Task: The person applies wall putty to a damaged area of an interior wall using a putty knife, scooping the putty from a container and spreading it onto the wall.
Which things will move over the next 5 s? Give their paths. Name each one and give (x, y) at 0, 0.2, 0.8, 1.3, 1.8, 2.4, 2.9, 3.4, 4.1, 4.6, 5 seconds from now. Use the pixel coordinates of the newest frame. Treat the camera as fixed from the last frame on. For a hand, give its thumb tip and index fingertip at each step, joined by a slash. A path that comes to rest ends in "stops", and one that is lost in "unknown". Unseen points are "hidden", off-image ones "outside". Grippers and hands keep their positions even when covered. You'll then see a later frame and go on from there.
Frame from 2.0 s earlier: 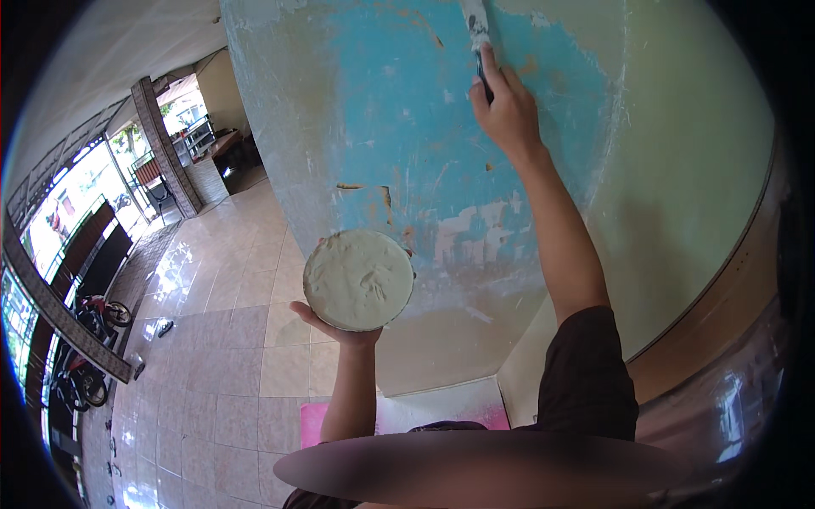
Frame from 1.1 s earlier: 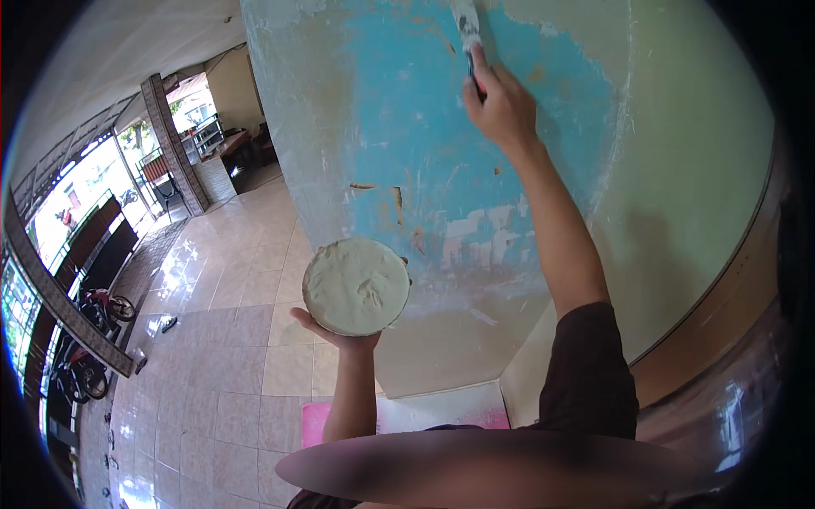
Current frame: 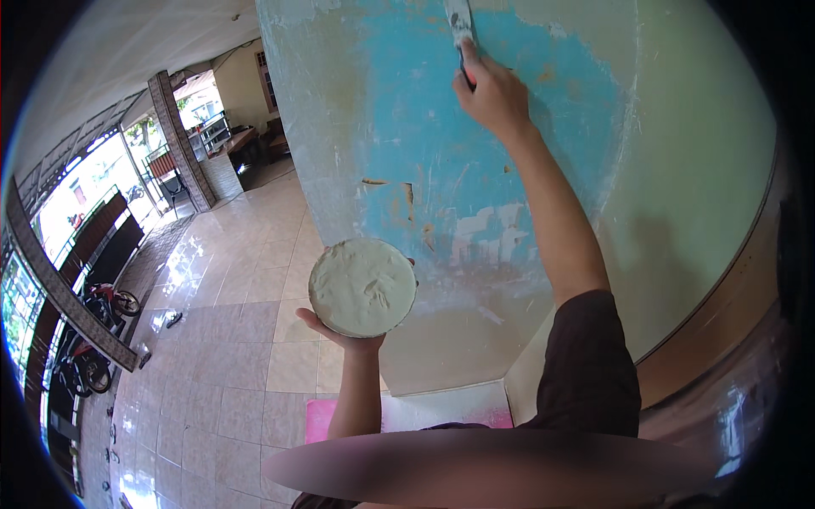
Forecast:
round container of putty: (362, 288) (361, 288) (363, 289) (362, 289) (360, 290) (366, 290) (367, 291) (377, 296) (469, 299) (478, 311) (477, 310)
putty knife with black and red handle: (462, 37) (479, 46) (500, 37) (499, 46) (484, 58) (475, 24) (463, 16) (470, 163) (531, 274) (545, 274) (560, 272)
left hand: (292, 311)/(334, 249) (292, 311)/(333, 250) (293, 308)/(342, 246) (292, 309)/(340, 248) (290, 315)/(340, 250) (294, 318)/(342, 251) (294, 319)/(342, 250) (297, 315)/(359, 253) (398, 285)/(465, 255) (410, 301)/(470, 269) (402, 312)/(465, 267)
right hand: (458, 72)/(461, 42) (472, 84)/(479, 51) (492, 70)/(500, 41) (490, 77)/(497, 47) (478, 89)/(484, 58) (469, 60)/(474, 25) (458, 53)/(462, 19) (498, 195)/(479, 169) (548, 283)/(542, 266) (557, 288)/(553, 272) (572, 288)/(567, 270)

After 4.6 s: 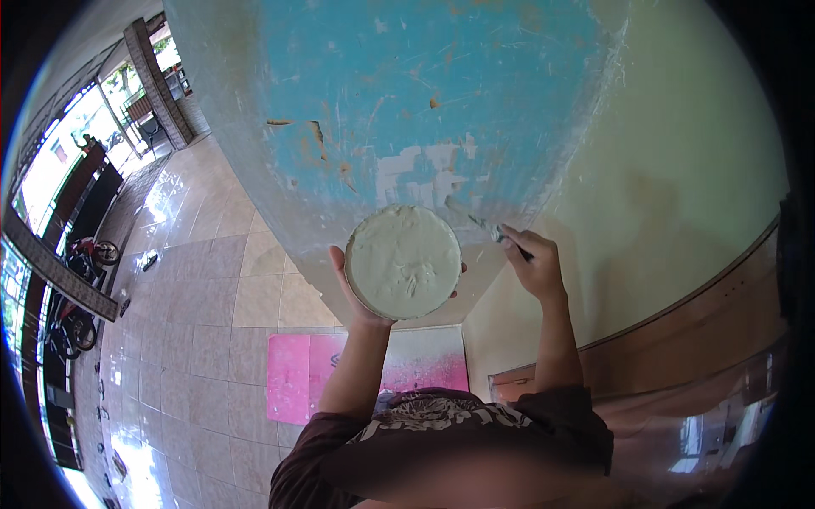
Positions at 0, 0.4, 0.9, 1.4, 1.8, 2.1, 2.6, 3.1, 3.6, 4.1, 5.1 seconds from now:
round container of putty: (402, 262) (401, 262) (386, 252) (362, 255) (355, 253) (356, 249) (362, 247) (381, 240) (379, 231) (290, 166) (137, 163)
putty knife with black and red handle: (490, 229) (506, 230) (429, 265) (378, 260) (375, 272) (382, 275) (420, 251) (449, 234) (466, 210) (382, 123) outside
left hand: (330, 247)/(398, 216) (319, 258)/(394, 213) (296, 255)/(359, 207) (277, 234)/(353, 195) (278, 226)/(352, 199) (281, 222)/(349, 197) (288, 217)/(366, 195) (301, 202)/(388, 182) (296, 194)/(388, 170) (206, 158)/(293, 109) (82, 198)/(132, 115)
right hand: (503, 247)/(501, 228) (518, 250)/(515, 230) (466, 286)/(442, 262) (416, 286)/(393, 257) (415, 298)/(388, 269) (426, 301)/(396, 272) (450, 270)/(439, 250) (493, 263)/(473, 230) (495, 243)/(484, 211) (428, 133)/(393, 146) (222, 16)/outside

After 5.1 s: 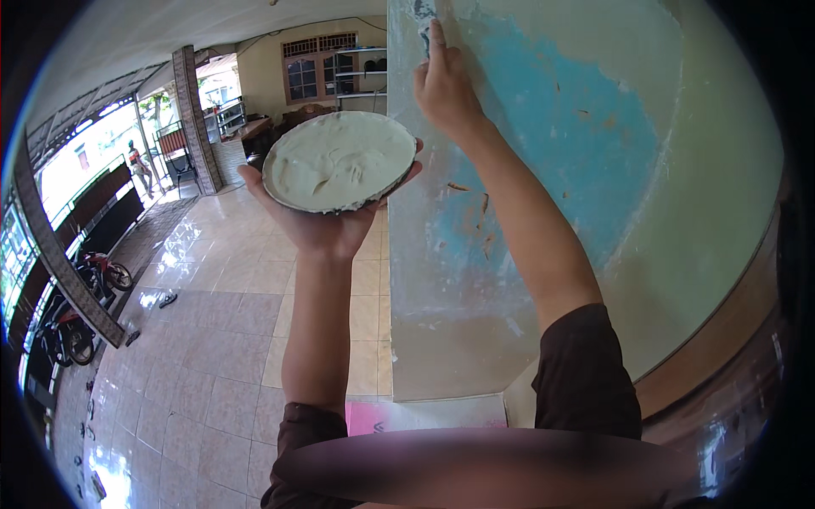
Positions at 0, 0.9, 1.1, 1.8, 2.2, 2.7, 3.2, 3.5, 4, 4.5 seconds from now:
round container of putty: (339, 163) (301, 189) (298, 194) (307, 191) (305, 191) (302, 191) (300, 191) (312, 183) (331, 192) (350, 202)
putty knife with black and red handle: (427, 22) (414, 20) (412, 23) (407, 41) (409, 16) (420, 44) (405, 52) (417, 23) (422, 46) (419, 84)
left hand: (236, 167)/(334, 109) (207, 204)/(295, 141) (205, 207)/(295, 144) (212, 203)/(303, 142) unknown
right hand: (422, 65)/(434, 26) (405, 57)/(416, 18) (404, 64)/(415, 24) (404, 77)/(412, 38) (406, 54)/(411, 19) (415, 84)/(423, 46) (403, 91)/(406, 53) (411, 64)/(419, 28) (419, 88)/(426, 51) (425, 128)/(425, 91)

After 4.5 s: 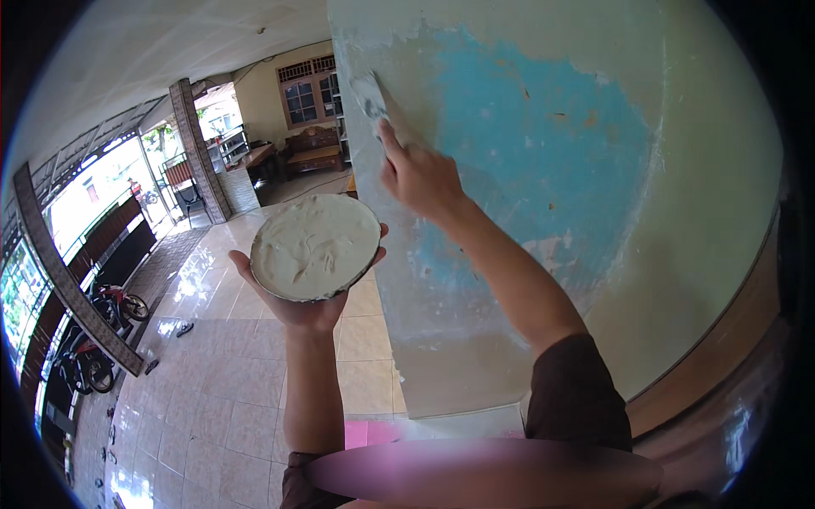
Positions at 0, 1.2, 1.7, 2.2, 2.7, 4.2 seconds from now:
round container of putty: (316, 248) hidden (549, 316) (553, 316) (562, 319) (564, 320)
putty knife with black and red handle: (378, 117) (609, 322) (624, 323) (625, 323) (630, 322) (636, 314)
right hand: (390, 161)/(385, 123) (632, 333)/(621, 315) (643, 329)/(634, 315) (644, 328)/(634, 317) (650, 320)/(632, 323) (655, 313)/(641, 312)

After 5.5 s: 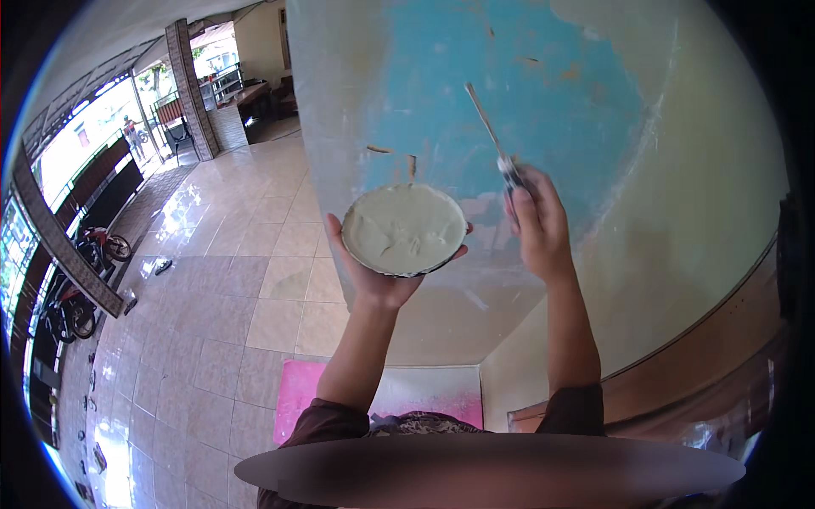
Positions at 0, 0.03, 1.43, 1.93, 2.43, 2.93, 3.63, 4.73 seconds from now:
round container of putty: (404, 230) (393, 229) (250, 234) (255, 232) (255, 231) (257, 231) hidden (256, 226)
putty knife with black and red handle: (500, 154) (487, 141) (346, 23) (349, 4) outside outside (351, 27) outside
left hand: (328, 217)/(414, 184) (314, 217)/(401, 182) (183, 237)/(257, 188) stops
right hand: (518, 194)/(511, 173) (502, 178)/(500, 151) (340, 68)/(348, 24) (344, 49)/(350, 9) (345, 33)/outside (348, 35)/outside (351, 69)/(351, 29) (348, 22)/outside

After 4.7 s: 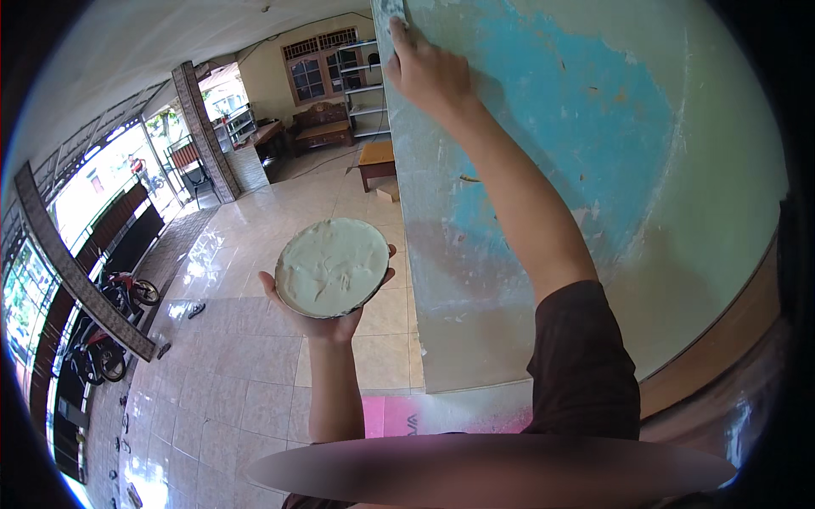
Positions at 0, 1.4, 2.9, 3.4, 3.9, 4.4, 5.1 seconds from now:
round container of putty: (332, 267) (435, 290) (546, 292) (552, 294) (560, 293) (555, 293) (575, 288)
putty knife with black and red handle: (395, 19) (516, 274) (623, 298) (625, 295) (629, 296) (631, 294) (629, 275)
left hand: (257, 277)/(329, 224) (359, 282)/(433, 246) (491, 273)/(543, 256) (503, 274)/(553, 260) (505, 271)/(558, 255) (500, 276)/(552, 257) (526, 264)/(577, 249)
right hand: (396, 58)/(392, 19) (548, 287)/(532, 265) (645, 300)/(634, 294) (644, 290)/(630, 292) (649, 298)/(638, 288) (651, 294)/(642, 288) (650, 283)/(640, 268)

